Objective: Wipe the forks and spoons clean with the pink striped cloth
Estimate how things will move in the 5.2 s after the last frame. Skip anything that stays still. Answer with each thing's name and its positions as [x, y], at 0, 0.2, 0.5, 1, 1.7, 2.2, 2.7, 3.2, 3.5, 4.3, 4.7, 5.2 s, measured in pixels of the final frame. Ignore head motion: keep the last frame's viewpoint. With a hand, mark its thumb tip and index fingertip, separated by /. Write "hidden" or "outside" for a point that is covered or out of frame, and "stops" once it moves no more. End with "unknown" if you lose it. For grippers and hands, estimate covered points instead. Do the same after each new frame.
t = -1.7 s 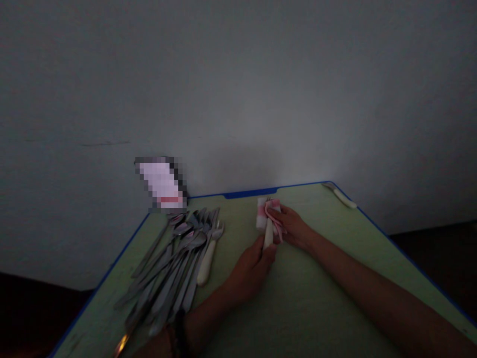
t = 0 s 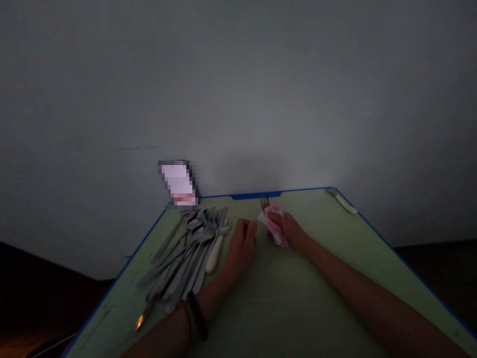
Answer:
pink and white striped cloth: [274, 225] [269, 240] [277, 246] [295, 256] [297, 250] [290, 246] [293, 257] [297, 254] [297, 254] [296, 255] [296, 253] [275, 246]
fork with a cream handle: [271, 219] [261, 230] [266, 237] [271, 241] [275, 240] [261, 227] [286, 214] [336, 204] stops
left hand: [256, 225]/[256, 232] [254, 222]/[255, 228] [262, 226]/[263, 246] [262, 226]/[260, 248] [262, 225]/[261, 250] [240, 217]/[245, 237] [275, 240]/[272, 233] [286, 253]/[293, 242] [286, 252]/[293, 242] [286, 253]/[292, 242] [284, 250]/[286, 243] [260, 246]/[265, 236]
right hand: [269, 216]/[268, 225] [261, 233]/[265, 239] [270, 245]/[280, 252] [284, 261]/[288, 262] [287, 258]/[287, 251] [288, 250]/[286, 219] [307, 216]/[297, 228] [339, 208]/[338, 205] [337, 213]/[337, 205] [340, 207]/[338, 205] [321, 211]/[320, 201] [276, 227]/[278, 229]

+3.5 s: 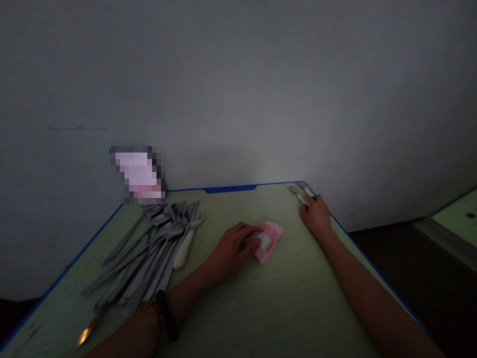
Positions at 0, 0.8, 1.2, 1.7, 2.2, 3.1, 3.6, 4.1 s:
pink and white striped cloth: [268, 241] [267, 241] [267, 240] [248, 236] [240, 227] [253, 203] [254, 202] [246, 215]
fork with a cream handle: [187, 240] [187, 240] [187, 240] [187, 240] [214, 228] [227, 220] [232, 216] [242, 216]
left hand: [258, 240]/[265, 230] [258, 241]/[264, 231] [256, 238]/[258, 232] [233, 237]/[239, 227] [223, 250]/[228, 232] [230, 228]/[231, 218] [232, 228]/[233, 214] [236, 236]/[246, 233]
right hand: [305, 203]/[306, 197] [308, 198]/[306, 197] [292, 202]/[291, 193] [250, 218]/[251, 220] [241, 222]/[241, 221] [263, 200]/[261, 199] [262, 205]/[262, 189] [253, 210]/[254, 203]

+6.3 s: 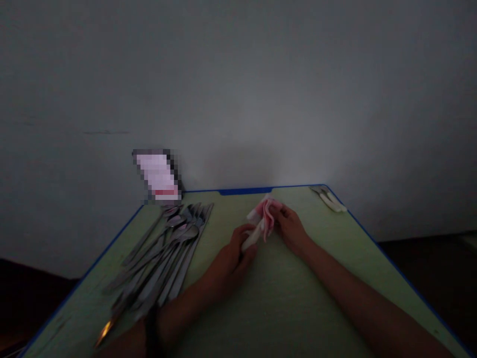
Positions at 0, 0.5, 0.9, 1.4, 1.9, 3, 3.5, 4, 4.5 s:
left hand: [254, 247]/[256, 231] [257, 250]/[258, 251] [257, 250]/[254, 256] [258, 256]/[255, 263] [256, 247]/[254, 255] [260, 259]/[256, 264] [255, 251]/[257, 239] [256, 251]/[261, 236] [255, 248]/[258, 231]
right hand: [272, 210]/[267, 208] [275, 210]/[271, 205] [279, 202]/[270, 203] [267, 216]/[263, 215] [282, 202]/[275, 205] [269, 217]/[267, 213] [274, 211]/[271, 216] [267, 215]/[264, 214] [270, 209]/[266, 207]

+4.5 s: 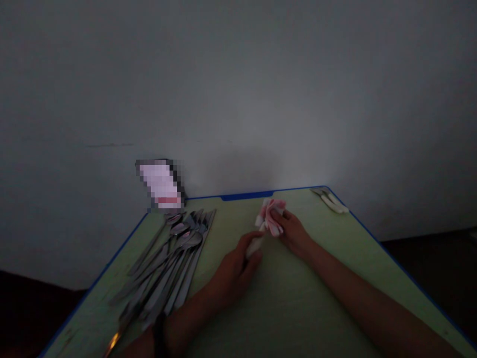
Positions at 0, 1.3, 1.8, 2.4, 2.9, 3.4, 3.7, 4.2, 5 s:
fork with a cream handle: [259, 239] [263, 238] [262, 239] [263, 241] [253, 224] [263, 236] [264, 239] [266, 237] [262, 236]
left hand: [259, 253]/[261, 235] [264, 255]/[259, 274] [264, 257]/[259, 274] [265, 259]/[260, 273] [246, 234]/[248, 227] [260, 257]/[266, 256] [263, 262]/[267, 264] [263, 262]/[271, 260] [259, 253]/[260, 233]
right hand: [273, 212]/[268, 211] [272, 213]/[265, 216] [270, 215]/[267, 215] [270, 215]/[265, 221] [268, 223]/[266, 213] [268, 221]/[265, 218] [272, 215]/[265, 220] [283, 203]/[267, 210] [272, 215]/[266, 221]

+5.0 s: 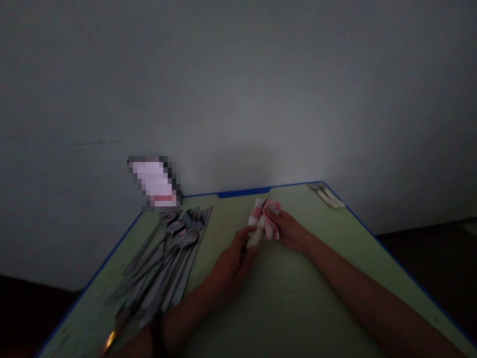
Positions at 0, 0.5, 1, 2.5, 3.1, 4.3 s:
pink and white striped cloth: [265, 218] [270, 211] [264, 215] [269, 225] [264, 247] [256, 242]
fork with a cream handle: [257, 232] [259, 231] [257, 228] [265, 218] [255, 239] [249, 234]
left hand: [254, 249]/[255, 229] [255, 248]/[259, 228] [254, 244]/[255, 226] [244, 232]/[243, 243] [243, 231]/[247, 250] [238, 229]/[239, 249]
right hand: [267, 211]/[261, 217] [271, 203]/[266, 208] [267, 206]/[262, 216] [263, 217]/[262, 225] [255, 247]/[259, 250] [249, 246]/[251, 243]

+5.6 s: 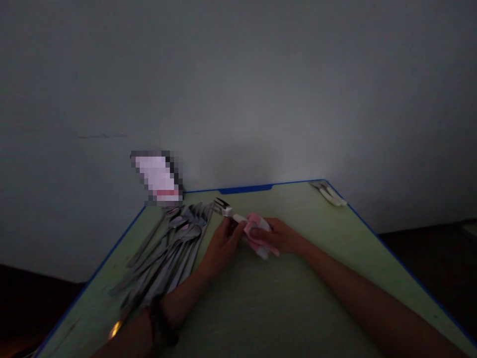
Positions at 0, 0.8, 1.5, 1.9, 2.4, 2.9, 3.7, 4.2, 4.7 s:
pink and white striped cloth: [259, 236] [270, 212] [270, 211] [265, 212] [265, 217] [266, 211] stops
fork with a cream handle: [238, 219] [224, 215] [254, 231] [254, 231] [256, 236] [260, 234] stops
left hand: [243, 222]/[240, 228] [229, 216]/[235, 218] [256, 235]/[261, 235] [256, 237]/[257, 238] [259, 243]/[259, 245] [266, 253]/[259, 255] [268, 261]/[255, 266] stops
right hand: [252, 233]/[256, 240] [273, 202]/[262, 208] [274, 201]/[268, 204] [281, 202]/[275, 206] [265, 213]/[262, 211] [267, 206]/[262, 204] [268, 205]/[262, 206] stops

